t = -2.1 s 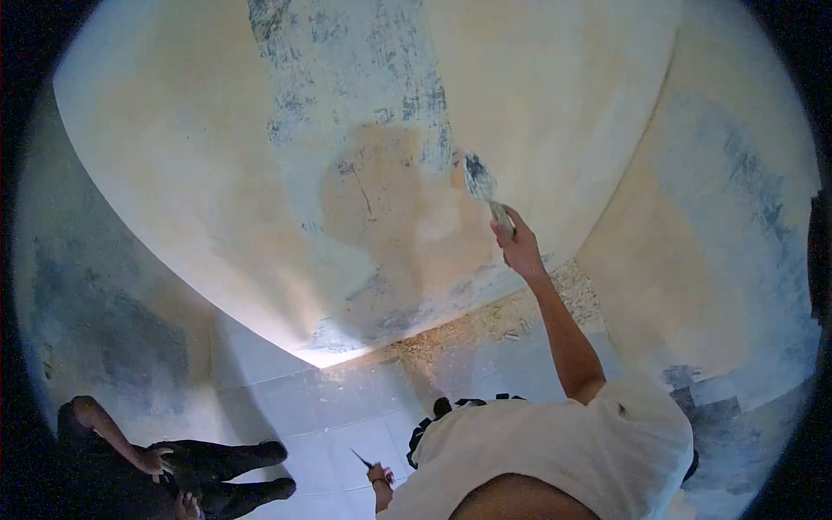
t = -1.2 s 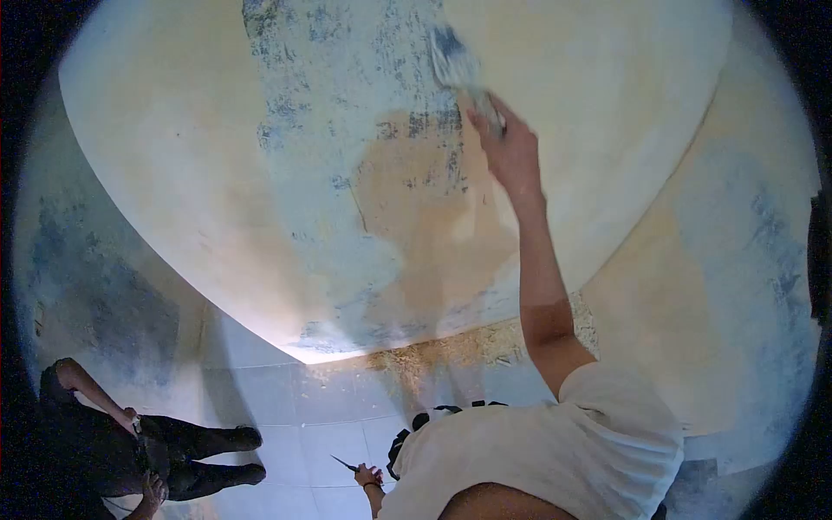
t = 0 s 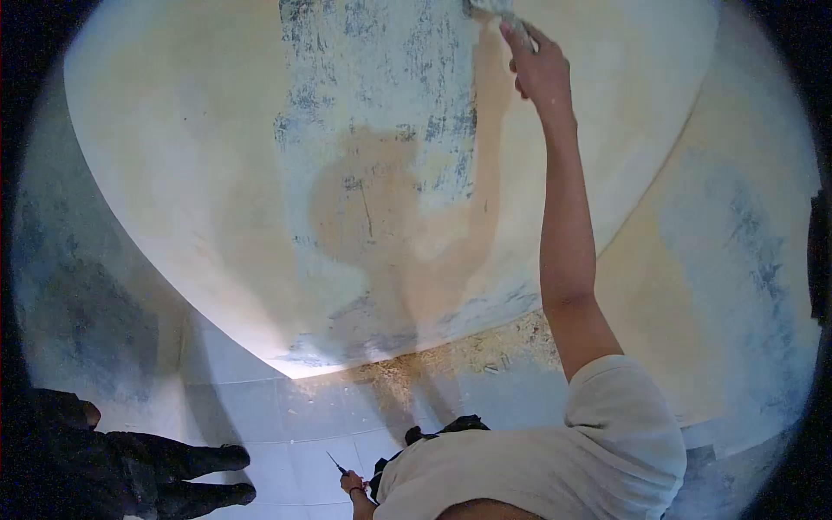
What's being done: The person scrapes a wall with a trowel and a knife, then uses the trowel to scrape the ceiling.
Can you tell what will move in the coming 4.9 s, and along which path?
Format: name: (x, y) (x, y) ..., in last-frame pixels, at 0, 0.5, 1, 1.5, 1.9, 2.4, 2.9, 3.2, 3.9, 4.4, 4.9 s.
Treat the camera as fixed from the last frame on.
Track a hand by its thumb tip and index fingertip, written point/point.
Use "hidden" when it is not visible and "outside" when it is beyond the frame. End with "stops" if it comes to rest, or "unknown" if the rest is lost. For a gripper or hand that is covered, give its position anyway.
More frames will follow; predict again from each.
paint-crusted metal trowel: (499, 9) (488, 166) (505, 94) (504, 28) (500, 151) (498, 132) (495, 112) (499, 94) (499, 61) (489, 180) (511, 18)
black folding knife: (341, 469) (350, 472) (337, 443) (352, 437) (350, 458) (358, 420) (347, 445) (348, 445) (352, 391) (387, 68) (389, 57)
left hand: (349, 470)/(357, 474) (353, 461)/(361, 467) (346, 447)/(354, 451) (362, 441)/(362, 448) (358, 461)/(359, 466) (365, 426)/(365, 432) (353, 447)/(351, 453) (354, 449)/(352, 455) (359, 397)/(356, 400) (356, 83)/(374, 42) (361, 54)/(377, 20)
right hand: (503, 38)/(516, 36) (489, 189)/(502, 178) (506, 113)/(519, 94) (506, 49)/(525, 35) (501, 175)/(512, 164) outside (499, 137)/(513, 124) (503, 114)/(518, 99) (503, 85)/(515, 75) (489, 204)/(502, 191) (515, 45)/(520, 36)

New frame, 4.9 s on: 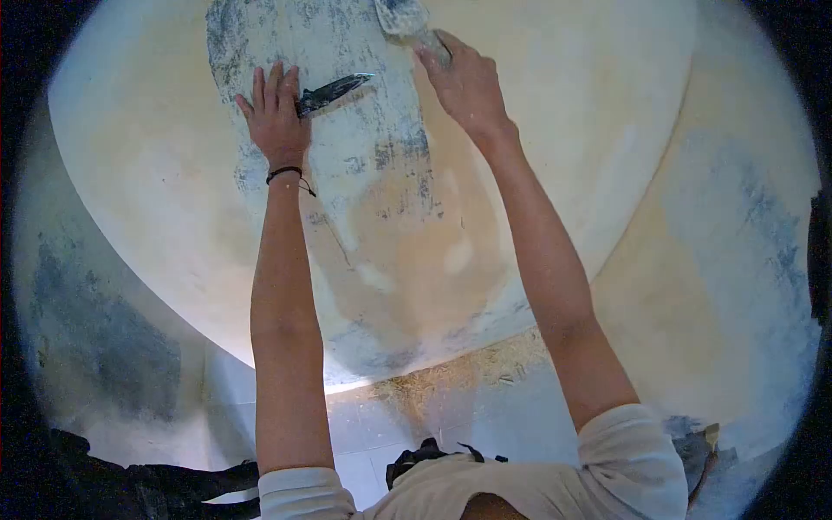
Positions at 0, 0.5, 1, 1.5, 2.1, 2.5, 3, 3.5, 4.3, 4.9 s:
paint-crusted metal trowel: (416, 29) (460, 240) (449, 91) (457, 254) (455, 243) (454, 235) (456, 227) (457, 220) (450, 181) (515, 459)
black folding knife: (320, 97) (314, 93) (316, 91) (302, 106) hidden hidden hidden (302, 107) (308, 99) (312, 94)
left hand: (296, 100)/(297, 66) (298, 99)/(298, 71) (302, 95)/(296, 68) (292, 97)/(291, 72) (290, 99)/(291, 73) (296, 100)/(297, 77) (291, 99)/(296, 75) (289, 101)/(293, 74) (324, 95)/(292, 69) (298, 99)/(297, 71)
right hand: (421, 59)/(438, 44) (459, 264)/(470, 247) (435, 104)/(451, 86) (457, 277)/(468, 263) (439, 146)/(450, 125) (452, 255)/(464, 240) (444, 138)/(453, 120) (456, 243)/(468, 228) (452, 208)/(463, 194) (505, 468)/(503, 463)

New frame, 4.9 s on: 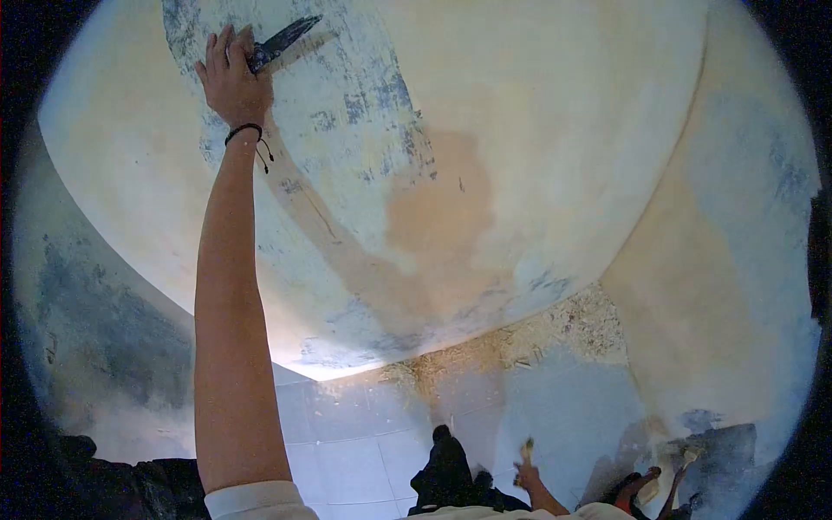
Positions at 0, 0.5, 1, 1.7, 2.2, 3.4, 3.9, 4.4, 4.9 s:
paint-crusted metal trowel: (526, 452) (511, 370) (439, 197) (422, 118) (426, 135) (383, 30) outside (383, 22) outside
black folding knife: (270, 49) (274, 52) (287, 53) stops
right hand: (515, 462)/(514, 457) (504, 401)/(509, 395) (448, 234)/(463, 205) (427, 159)/(447, 129) (431, 171)/(451, 140) (389, 67)/(414, 34) (378, 17)/outside (391, 58)/(413, 25) outside

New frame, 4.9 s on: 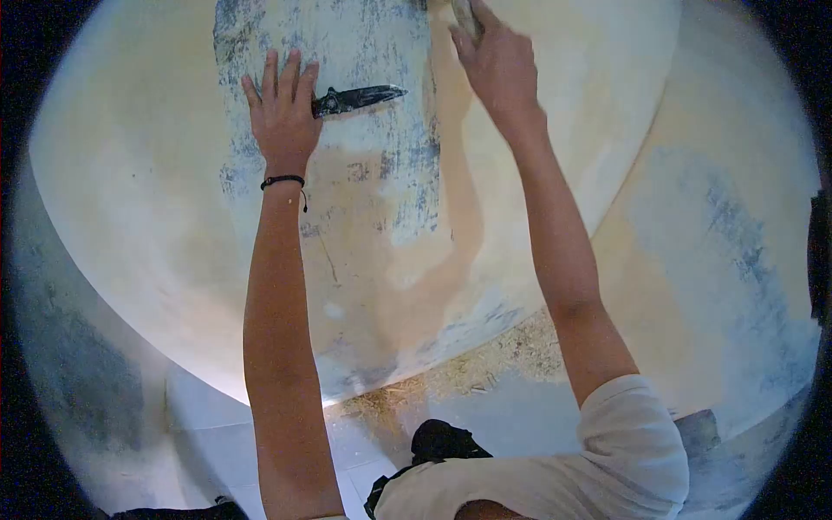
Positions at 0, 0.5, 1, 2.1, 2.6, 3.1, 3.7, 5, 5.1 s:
paint-crusted metal trowel: (459, 8) (455, 237) (452, 270) (455, 276) (456, 266) (451, 264) (457, 252) (455, 235) (458, 232)
black folding knife: (345, 101) (342, 100) (330, 106) hidden (323, 112) (346, 96) (341, 96) (347, 100) (347, 100)
right hand: (455, 29)/(475, 10) (459, 268)/(471, 244) (454, 295)/(464, 274) (455, 299)/(466, 281) (457, 290)/(470, 274) (452, 288)/(463, 272) (461, 274)/(473, 258) (458, 262)/(471, 246) (459, 253)/(473, 237)

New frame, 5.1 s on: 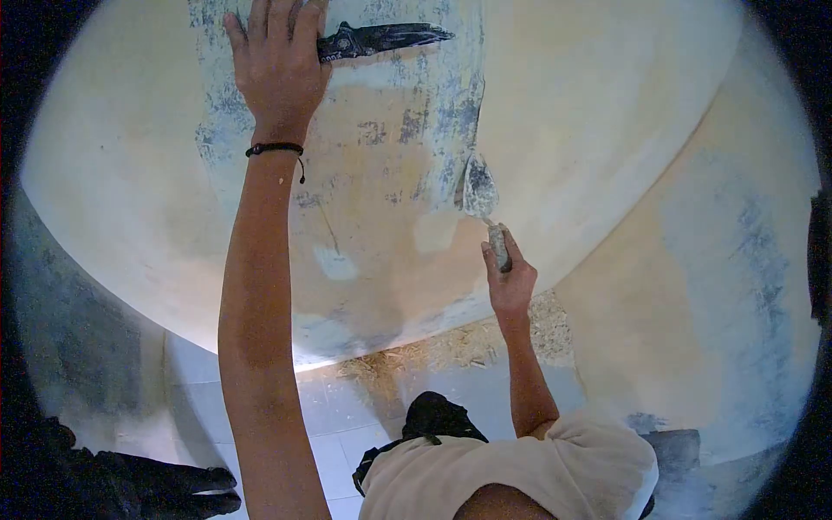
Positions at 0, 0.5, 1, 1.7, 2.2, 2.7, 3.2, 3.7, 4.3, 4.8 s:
paint-crusted metal trowel: (487, 217) (523, 103) (500, 179) (513, 124) (520, 132) outside (483, 256) (430, 383) (456, 287) (412, 281)
black folding knife: (364, 42) (359, 43) (362, 45) (362, 46) (363, 46) (362, 48) (359, 45) (320, 39) (327, 35) (396, 52)
left hand: (314, 31)/outside (316, 37)/(319, 4) (317, 35)/(320, 1) (316, 39)/(321, 6) (313, 31)/(321, 7) (317, 35)/(321, 9) (318, 38)/(319, 6) (324, 40)/(318, 13) (335, 26)/outside (385, 42)/(406, 16)
right hand: (486, 244)/(504, 226) (524, 149)/(545, 133) (500, 210)/(520, 191) (515, 161)/(537, 143) (520, 166)/(543, 148) outside (475, 287)/(488, 277) (425, 386)/(434, 397) (447, 299)/(444, 308) (413, 293)/(398, 306)

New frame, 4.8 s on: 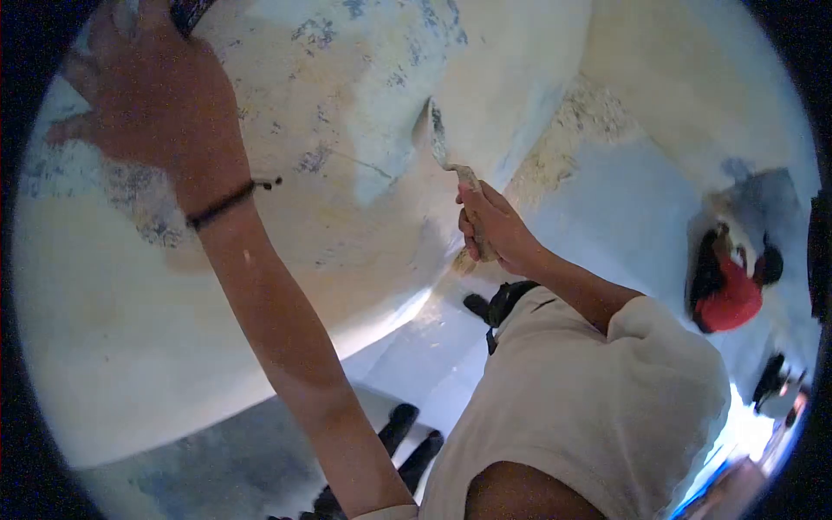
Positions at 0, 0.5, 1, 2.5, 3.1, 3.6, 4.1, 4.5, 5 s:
paint-crusted metal trowel: (452, 168) (453, 148) (464, 124) (449, 142) (460, 128) (462, 110) (469, 108) (465, 117) (471, 91)
black folding knife: (190, 10) (188, 393) (196, 425) (208, 402) stops
left hand: (169, 20)/outside (170, 363)/(130, 362) (177, 414)/(158, 420) (195, 392)/(166, 400) (189, 397)/(167, 399) stops
right hand: (463, 180)/(459, 202) (463, 160)/(456, 188) (472, 133)/(463, 156) (460, 149)/(469, 186) (471, 129)/(475, 168) (474, 115)/(483, 155) (478, 111)/(486, 155) (475, 115)/(482, 153) (481, 96)/(483, 134)

